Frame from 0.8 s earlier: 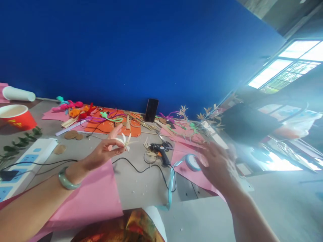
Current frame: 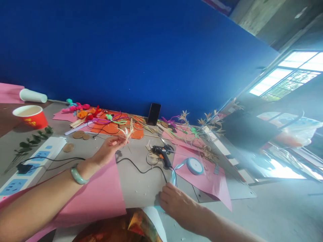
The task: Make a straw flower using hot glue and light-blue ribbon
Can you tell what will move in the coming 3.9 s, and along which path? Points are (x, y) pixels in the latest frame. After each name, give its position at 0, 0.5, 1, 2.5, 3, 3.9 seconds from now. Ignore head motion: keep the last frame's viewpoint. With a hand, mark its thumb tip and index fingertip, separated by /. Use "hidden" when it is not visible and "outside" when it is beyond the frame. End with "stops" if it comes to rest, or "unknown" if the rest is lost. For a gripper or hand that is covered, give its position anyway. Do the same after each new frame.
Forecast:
light-blue ribbon: (173, 182) (171, 190) (173, 199) (136, 177) (129, 181) (134, 175)
left hand: (127, 140)/(127, 143) (127, 143)/(127, 146) (128, 143)/(128, 145) (121, 138)/(121, 141) (125, 142)/(125, 144) (128, 141)/(126, 147)
right hand: (166, 204)/(166, 209) (163, 225)/(157, 227) (157, 238)/outside (174, 186)/(166, 177) (127, 161)/(123, 162) (135, 144)/(131, 151)

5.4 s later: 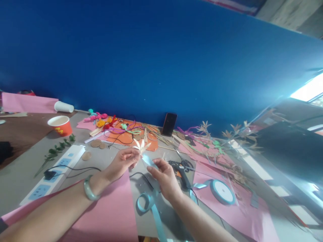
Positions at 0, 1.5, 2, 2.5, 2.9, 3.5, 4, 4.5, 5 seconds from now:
pale straw flower: (142, 147) (141, 148) (143, 149) (141, 146) (147, 153) (149, 156) stops
light-blue ribbon: (153, 207) (154, 204) (163, 215) (162, 213) (161, 211) (160, 214) stops
left hand: (140, 156)/(141, 159) (139, 155)/(138, 158) (141, 155)/(143, 158) (139, 154)/(139, 157) (145, 162)/(144, 167) (146, 163)/(145, 167) (145, 161)/(145, 156) (144, 159)/(146, 158) (145, 160)/(146, 160)
right hand: (148, 166)/(152, 165) (157, 162)/(157, 167) (155, 180)/(151, 177) (155, 167)/(153, 167) (154, 158)/(156, 163) (152, 159)/(155, 162) (149, 162)/(150, 163) (150, 162)/(150, 166) (146, 164)/(147, 161)

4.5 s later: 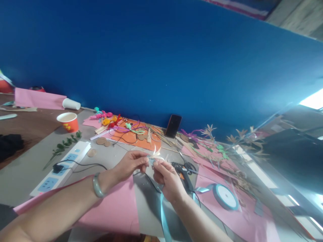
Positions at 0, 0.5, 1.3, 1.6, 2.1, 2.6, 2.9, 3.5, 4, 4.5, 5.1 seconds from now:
pale straw flower: (155, 155) (156, 156) (156, 156) (157, 157) (156, 158) (155, 157) (154, 156) (152, 156) (151, 152) stops
light-blue ribbon: (164, 214) (163, 215) (162, 205) (162, 203) (162, 203) (162, 202) (163, 202) (162, 202) (162, 201) (157, 202) (156, 203)
left hand: (150, 158)/(150, 158) (150, 159)/(151, 159) (151, 159)/(152, 164) (150, 161)/(153, 162) (151, 164)/(152, 166) (152, 162)/(151, 164) (151, 162)/(148, 162) (150, 161)/(148, 164) (149, 158)/(147, 160) stops
right hand: (155, 162)/(155, 166) (151, 164)/(151, 161) (153, 159)/(154, 161) (153, 159)/(153, 160) (151, 161)/(152, 161) (152, 158)/(153, 159) (151, 158)/(153, 161) (151, 157)/(151, 160) (167, 145)/(167, 149) (186, 162)/(191, 165) (185, 174)/(186, 176)

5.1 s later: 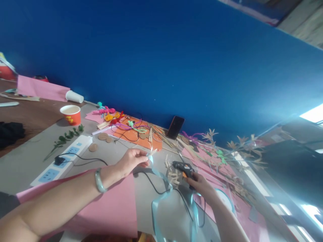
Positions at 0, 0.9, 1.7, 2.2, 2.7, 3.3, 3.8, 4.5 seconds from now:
black hot glue gun: (185, 171) (156, 167) (123, 159) (108, 160) (107, 160) (92, 158) (61, 151) (98, 159)
right hand: (184, 176)/(185, 178) (166, 178)/(166, 184) (162, 174)/(161, 175) (162, 176)/(161, 175) (162, 176)/(164, 179) (164, 172)/(167, 182) (169, 168)/(163, 165) (164, 173)/(166, 184)

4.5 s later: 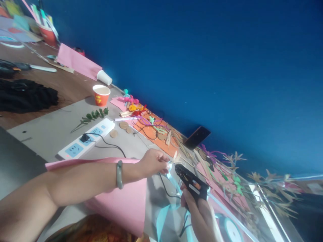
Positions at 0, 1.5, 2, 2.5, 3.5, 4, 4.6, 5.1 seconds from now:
right hand: (186, 188)/(183, 199) (185, 188)/(184, 204) (190, 188)/(188, 203) (192, 188)/(189, 203) (188, 187)/(189, 207) (189, 188)/(187, 197) (190, 185)/(192, 208) (188, 185)/(189, 205)

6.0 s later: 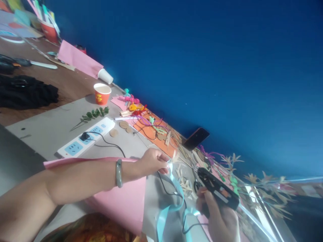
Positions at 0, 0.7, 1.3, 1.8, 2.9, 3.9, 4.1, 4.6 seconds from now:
pale straw flower: (174, 157) (174, 160) (179, 169) (177, 167) stops
light-blue ribbon: (165, 212) (170, 215) (173, 216) (170, 218) (172, 220) stops
black hot glue gun: (218, 190) (213, 198) (220, 203) stops
left hand: (168, 166)/(168, 161) (171, 166)/(168, 163) (176, 174)/(172, 170) (171, 169)/(172, 170) (173, 173)/(169, 178) (169, 169)/(168, 169) stops
right hand: (205, 189)/(199, 194) (208, 198)/(210, 213) (178, 183)/(177, 172) (175, 171)/(171, 171) (178, 170)/(171, 180) (170, 171)/(167, 174) (171, 171)/(168, 175) (172, 171)/(170, 175)

